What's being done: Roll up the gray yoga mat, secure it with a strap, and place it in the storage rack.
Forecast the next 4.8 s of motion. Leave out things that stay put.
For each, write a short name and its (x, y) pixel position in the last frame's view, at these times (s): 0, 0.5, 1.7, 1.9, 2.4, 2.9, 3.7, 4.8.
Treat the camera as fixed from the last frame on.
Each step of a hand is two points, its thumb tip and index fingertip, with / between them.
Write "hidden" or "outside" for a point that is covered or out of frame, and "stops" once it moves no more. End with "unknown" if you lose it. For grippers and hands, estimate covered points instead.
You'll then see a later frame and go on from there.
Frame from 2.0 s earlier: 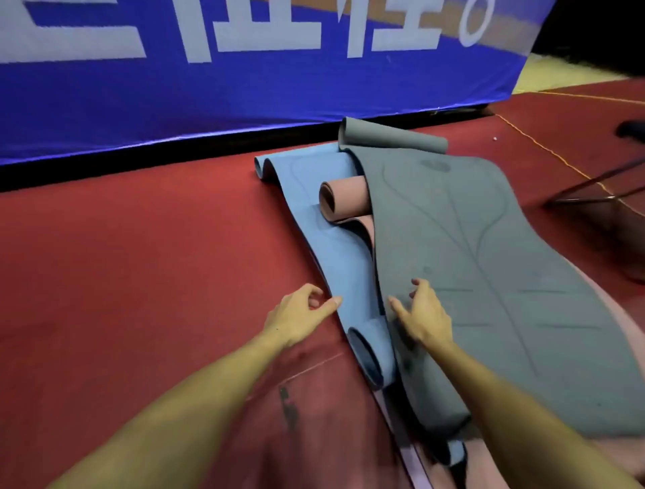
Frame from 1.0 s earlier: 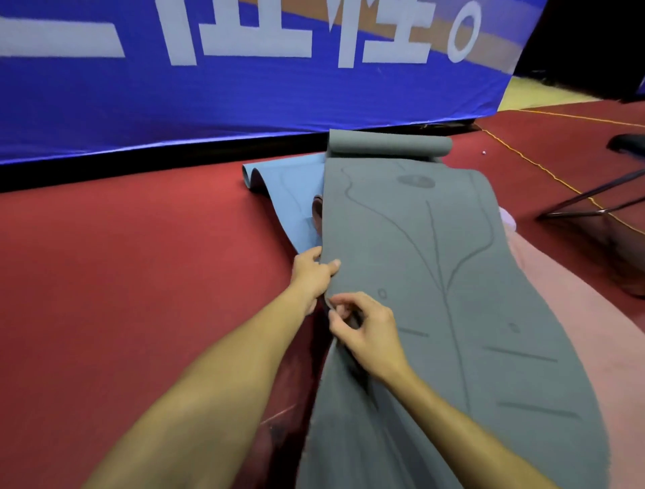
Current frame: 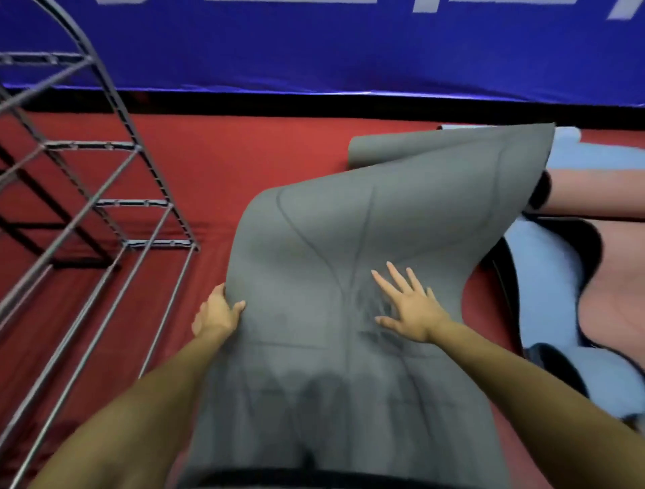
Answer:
gray yoga mat: (358, 272) (360, 310) (380, 247) (379, 250) (370, 262) (332, 239) (343, 311) (340, 329)
left hand: (247, 304)/(226, 290) (338, 449)/(328, 414) (320, 216)/(290, 210) (297, 207)/(263, 212) (291, 229)/(269, 227) (262, 216)/(241, 201) (368, 412)/(357, 387) outside/(326, 475)
right hand: (376, 318)/(375, 271) outside (447, 231)/(484, 226) (443, 235)/(463, 257) (447, 260)/(499, 248) (387, 234)/(404, 207) (380, 438)/(384, 400) outside/(365, 486)

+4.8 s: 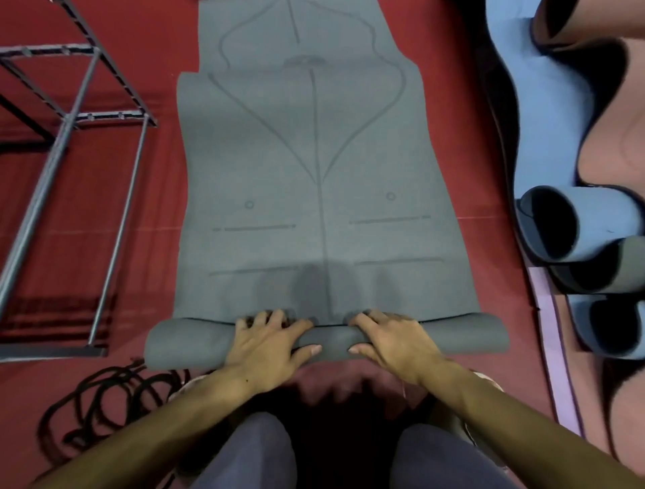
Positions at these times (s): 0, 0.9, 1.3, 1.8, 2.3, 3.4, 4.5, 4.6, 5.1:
left hand: (321, 345)/(313, 316) (307, 341)/(301, 330) (308, 333)/(299, 322) (308, 318)/(292, 313) (311, 330)/(297, 308) (298, 313)/(291, 286) (294, 330)/(286, 301) (293, 325)/(287, 300) (289, 307)/(289, 295)
right hand: (348, 346)/(350, 321) (378, 344)/(380, 325) (384, 327)/(392, 323) (387, 337)/(387, 313) (386, 326)/(391, 305) (392, 314)/(392, 276) (399, 313)/(392, 295) (394, 310)/(389, 297) (393, 314)/(393, 276)

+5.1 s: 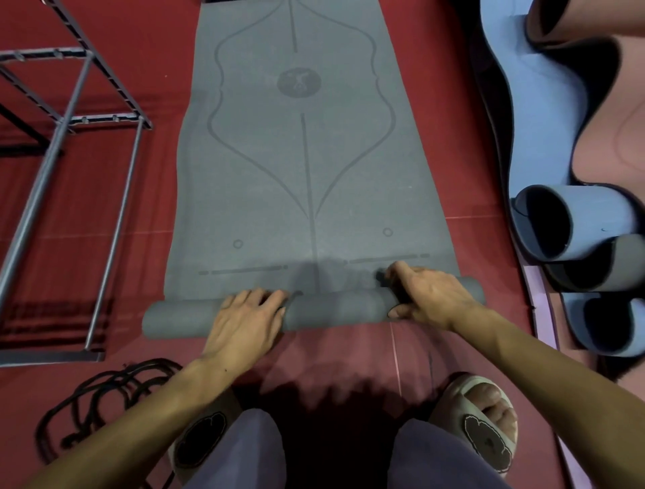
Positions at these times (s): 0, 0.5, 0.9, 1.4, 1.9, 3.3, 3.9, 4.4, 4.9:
gray yoga mat: (307, 173) (307, 171) (306, 167) (307, 165) (316, 182) (317, 172) (316, 164) (317, 156) (317, 151)
left hand: (284, 308)/(285, 296) (296, 322)/(286, 288) (294, 299)/(279, 278) (292, 308)/(273, 279) (283, 336)/(282, 296) (288, 315)/(270, 279) (285, 282)/(264, 264) (270, 295)/(259, 255) (264, 291)/(252, 254)
right hand: (389, 314)/(390, 276) (386, 304)/(386, 270) (383, 310)/(391, 271) (388, 302)/(383, 268) (390, 333)/(388, 297) (380, 305)/(388, 283) (380, 308)/(390, 270) (382, 285)/(390, 264) (395, 291)/(385, 247)

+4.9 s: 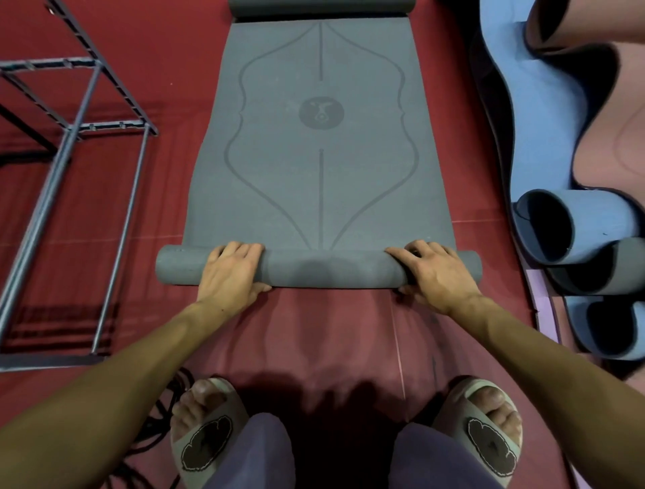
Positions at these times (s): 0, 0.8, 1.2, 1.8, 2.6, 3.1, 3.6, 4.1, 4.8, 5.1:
gray yoga mat: (321, 157) (325, 183) (324, 180) (324, 176) (325, 167) (325, 162) (319, 175) (314, 192) (314, 188) (314, 183)
left hand: (268, 295)/(257, 259) (279, 322)/(276, 286) (279, 315)/(276, 280) (294, 316)/(278, 274) (288, 280)/(278, 261) (288, 292)/(275, 252) (286, 322)/(279, 278) (285, 354)/(287, 300) (296, 335)/(284, 283) (294, 314)/(280, 278)
right hand: (398, 295)/(389, 251) (403, 316)/(387, 283) (386, 322)/(377, 279) (392, 315)/(392, 282) (397, 298)/(403, 262) (411, 296)/(409, 248) (422, 316)/(401, 271) (424, 337)/(390, 294) (414, 308)/(421, 276) (413, 284)/(426, 269)

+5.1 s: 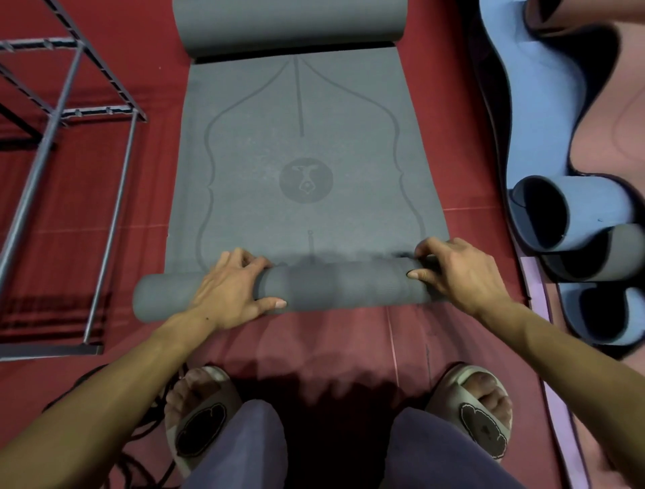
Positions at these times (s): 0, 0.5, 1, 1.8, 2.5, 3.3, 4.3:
gray yoga mat: (306, 169) (305, 166) (305, 160) (305, 154) (308, 187) (307, 181) (306, 172)
left hand: (287, 303)/(273, 267) (283, 280)/(268, 258) (281, 283)/(260, 251) (276, 276)/(250, 237) (259, 324)/(254, 278) (265, 302)/(293, 264) (296, 280)/(280, 255)
right hand: (407, 271)/(419, 257) (394, 295)/(405, 248) (389, 273)/(406, 245) (403, 281)/(405, 230) (410, 326)/(406, 283) (380, 298)/(372, 260) (387, 305)/(388, 253)

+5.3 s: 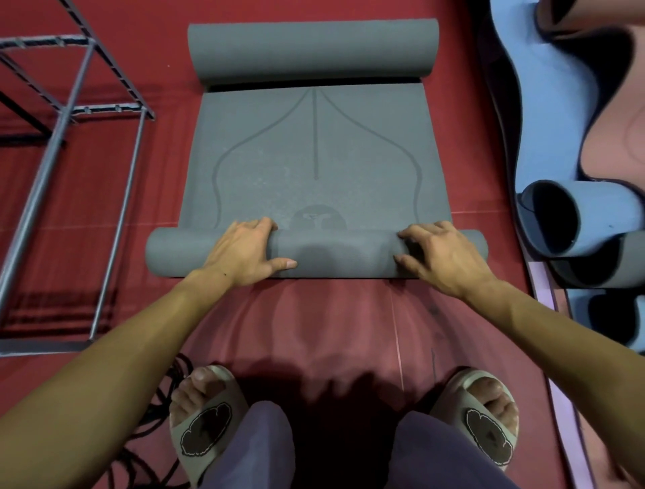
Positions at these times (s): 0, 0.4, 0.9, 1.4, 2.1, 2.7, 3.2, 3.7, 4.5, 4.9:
gray yoga mat: (316, 159) (316, 155) (315, 161) (309, 202) (309, 193) (309, 185) (309, 182) (308, 178) (308, 168) (308, 164)
left hand: (298, 265)/(273, 232) (295, 247)/(268, 226) (270, 282)/(262, 232) (264, 331)/(268, 267) (289, 311)/(259, 254) (287, 285)/(264, 238) (290, 291)/(258, 237) (289, 274)/(258, 234) (297, 264)/(263, 207) (282, 267)/(264, 205)
right hand: (396, 261)/(402, 238) (393, 278)/(410, 221) (399, 286)/(397, 234) (412, 321)/(393, 275) (407, 280)/(426, 245) (420, 296)/(424, 241) (419, 283)/(417, 233) (384, 284)/(388, 227) (384, 244)/(389, 210) (401, 252)/(388, 200)

